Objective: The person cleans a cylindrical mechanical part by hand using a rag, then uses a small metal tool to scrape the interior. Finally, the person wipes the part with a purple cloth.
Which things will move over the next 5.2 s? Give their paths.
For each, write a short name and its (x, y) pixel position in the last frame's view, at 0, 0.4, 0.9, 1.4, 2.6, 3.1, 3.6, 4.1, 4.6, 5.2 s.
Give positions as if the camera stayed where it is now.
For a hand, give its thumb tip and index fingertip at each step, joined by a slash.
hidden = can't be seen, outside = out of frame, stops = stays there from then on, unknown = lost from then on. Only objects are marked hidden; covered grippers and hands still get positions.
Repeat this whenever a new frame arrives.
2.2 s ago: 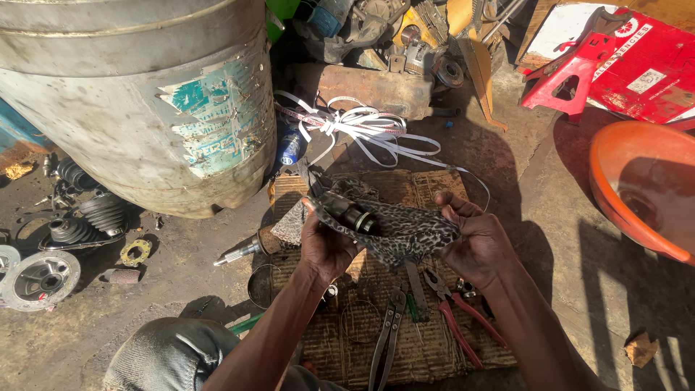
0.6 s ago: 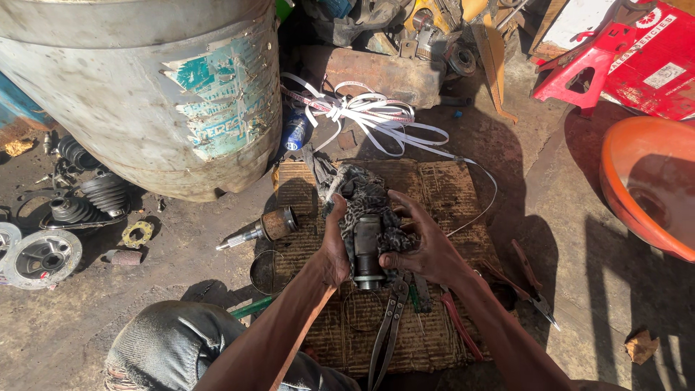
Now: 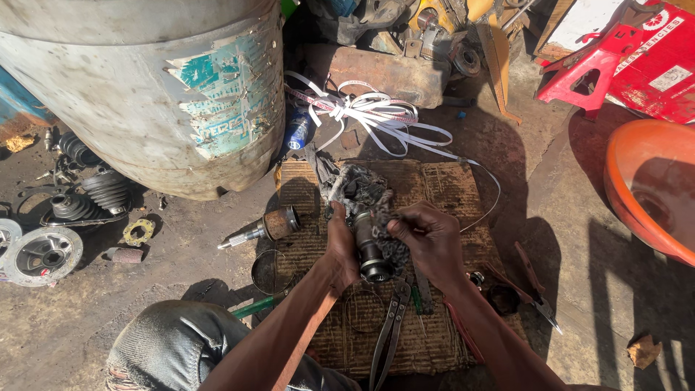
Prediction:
cylindrical metal joint housing: (369, 247) (401, 258) (388, 264) (377, 244) (373, 258) (374, 259) (371, 258) (363, 248) (371, 246) (368, 241)
leopard-print rag: (391, 234) (397, 232) (391, 235) (395, 239) (383, 241) (383, 242) (389, 249) (383, 250) (402, 233) (379, 249)
left hand: (333, 203)/(384, 226) (373, 203)/(390, 217) (363, 203)/(385, 218) (348, 193)/(384, 218) (343, 200)/(382, 237) (354, 204)/(382, 224) (347, 206)/(379, 237) (337, 196)/(373, 217) (337, 197)/(378, 222) (350, 199)/(386, 224)
right hand: (392, 225)/(395, 226) (404, 215)/(417, 221) (387, 225)/(401, 234) (382, 234)/(391, 228) (381, 249)/(387, 249) (387, 243)/(398, 247) (384, 243)/(394, 249) (383, 259)/(393, 259) (408, 233)/(401, 213) (368, 261)/(381, 250)

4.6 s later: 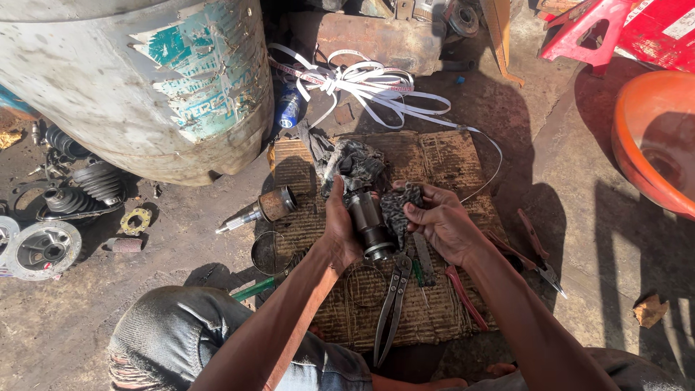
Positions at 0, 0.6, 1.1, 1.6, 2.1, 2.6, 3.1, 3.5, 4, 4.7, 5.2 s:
cylindrical metal joint housing: (369, 224) (366, 219) (359, 224) (356, 211) (363, 212) (366, 224) (367, 223) (371, 222) (390, 239) (390, 245) (383, 242)
leopard-print rag: (400, 209) (377, 226) (395, 222) (371, 229) (384, 222) (392, 226) (404, 218) (402, 214) (397, 187) (397, 201) (391, 211)
left hand: (332, 176)/(375, 199) (345, 176)/(383, 200) (324, 172)/(361, 195) (327, 178)/(349, 183) (336, 176)/(362, 178) (330, 172)/(364, 205) (317, 186)/(371, 198) (338, 176)/(380, 201) (370, 188)/(388, 199) (364, 197)/(401, 217) (355, 189)/(393, 215)
right hand: (406, 208)/(398, 188) (366, 238)/(380, 226) (392, 221)/(393, 216) (372, 252)/(367, 212) (367, 239)/(385, 207) (405, 229)/(396, 223) (410, 221)/(403, 204) (404, 203)/(401, 201) (392, 189)/(403, 192) (392, 207)/(402, 199) (381, 211)/(391, 208)

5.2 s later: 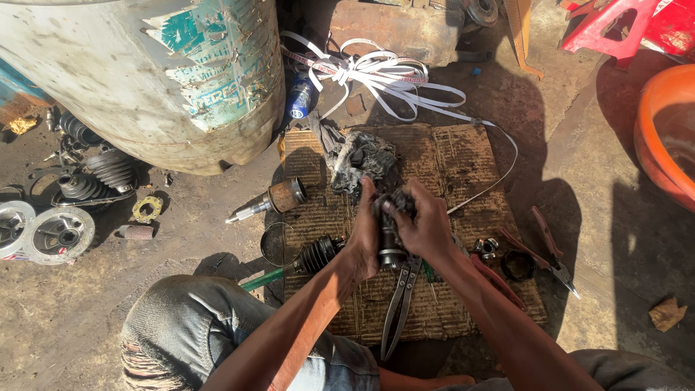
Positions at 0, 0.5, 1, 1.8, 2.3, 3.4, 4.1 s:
cylindrical metal joint housing: (390, 236) (380, 229) (402, 243) (407, 243) (375, 225) (373, 218) (397, 249)
leopard-print rag: (399, 204) (393, 200) (420, 184) (436, 175) (392, 202) (449, 193) (410, 197)
left hand: (362, 181)/(401, 208) (359, 181)/(399, 207) (402, 198)/(416, 225) (422, 210)/(430, 233) (358, 179)/(396, 195) (360, 172)/(383, 196) (386, 191)/(415, 223)
right hand: (388, 204)/(399, 201) (390, 208)/(399, 197) (422, 190)/(436, 181) (434, 177)/(448, 172) (398, 230)/(393, 204) (465, 153)/(469, 165) (398, 190)/(411, 194)

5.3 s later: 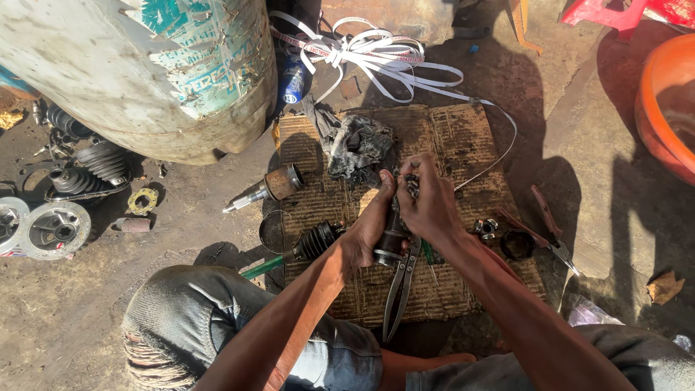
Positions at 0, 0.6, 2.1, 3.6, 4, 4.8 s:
cylindrical metal joint housing: (391, 236) (374, 221) (367, 214) (396, 200) (407, 172) (366, 201)
leopard-print rag: (410, 188) (389, 196) (396, 209) (430, 271) stops
left hand: (389, 170)/(414, 208) (360, 165)/(392, 191) (370, 178)/(393, 187) (397, 223)/(388, 181) (347, 152)/(375, 186) (360, 176)/(376, 193)
right hand: (398, 181)/(406, 169) (384, 193)/(391, 184) (384, 228)/(383, 184) (376, 232)/(391, 179) (402, 189)/(423, 157) (418, 192)/(366, 199)

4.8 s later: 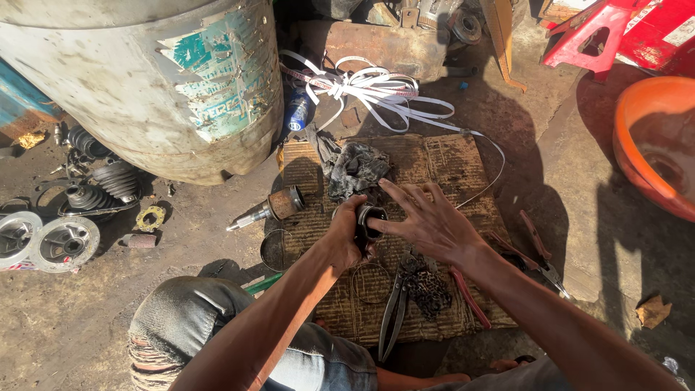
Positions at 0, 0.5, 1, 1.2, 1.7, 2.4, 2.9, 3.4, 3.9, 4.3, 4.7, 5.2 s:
cylindrical metal joint housing: (366, 222) (377, 216) (372, 210) (367, 209) (363, 208) (355, 190) (320, 152) (289, 144) (296, 147) (299, 150) (308, 160) (344, 181)
left hand: (361, 198)/(376, 214) (381, 195)/(384, 210) (375, 187)/(384, 206) (369, 187)/(378, 202) (370, 194)/(370, 208) (377, 182)/(366, 189) (361, 162)/(340, 150) (297, 125)/(286, 127) (306, 131)/(294, 134) (308, 129)/(299, 134) (300, 131)/(313, 139) (331, 153)/(353, 161)
right hand: (415, 214)/(367, 219) (416, 196)/(385, 205) (421, 218)/(388, 209) (405, 243)/(383, 208) (383, 268)/(382, 220) (355, 259)/(354, 215) (366, 232)/(378, 224) (389, 190)/(381, 156) (374, 195)/(393, 195) (371, 194)/(375, 189) (369, 212)/(383, 197) (393, 215)/(403, 190)

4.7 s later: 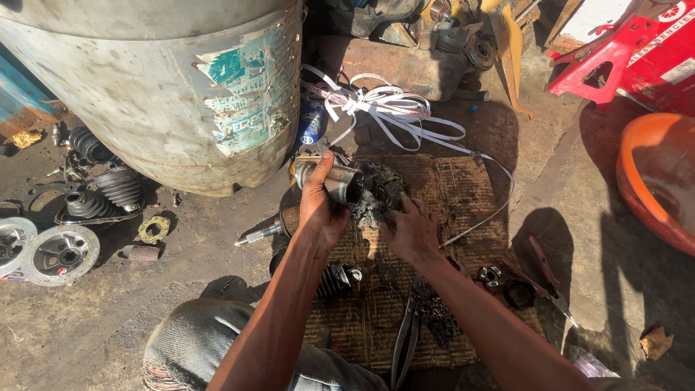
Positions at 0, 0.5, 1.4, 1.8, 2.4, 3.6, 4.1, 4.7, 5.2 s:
cylindrical metal joint housing: (331, 181) (368, 205) (371, 218) (370, 220) (362, 206) (363, 199) (363, 196) (355, 189) (331, 177)
left hand: (327, 152)/(336, 159) (357, 176)/(377, 184) (371, 193)/(380, 208) (370, 196)/(382, 210) (355, 178)/(370, 182) (343, 180)/(367, 181) (355, 175)/(364, 178) (354, 176)/(359, 178) (334, 168)/(330, 164)
right hand: (383, 232)/(396, 217) (414, 240)/(424, 215) (394, 198)/(378, 209) (387, 209)/(374, 212) (396, 225)/(375, 210) (407, 232)/(385, 205) (388, 240)/(385, 200) (362, 248)/(367, 205) (400, 232)/(419, 194)

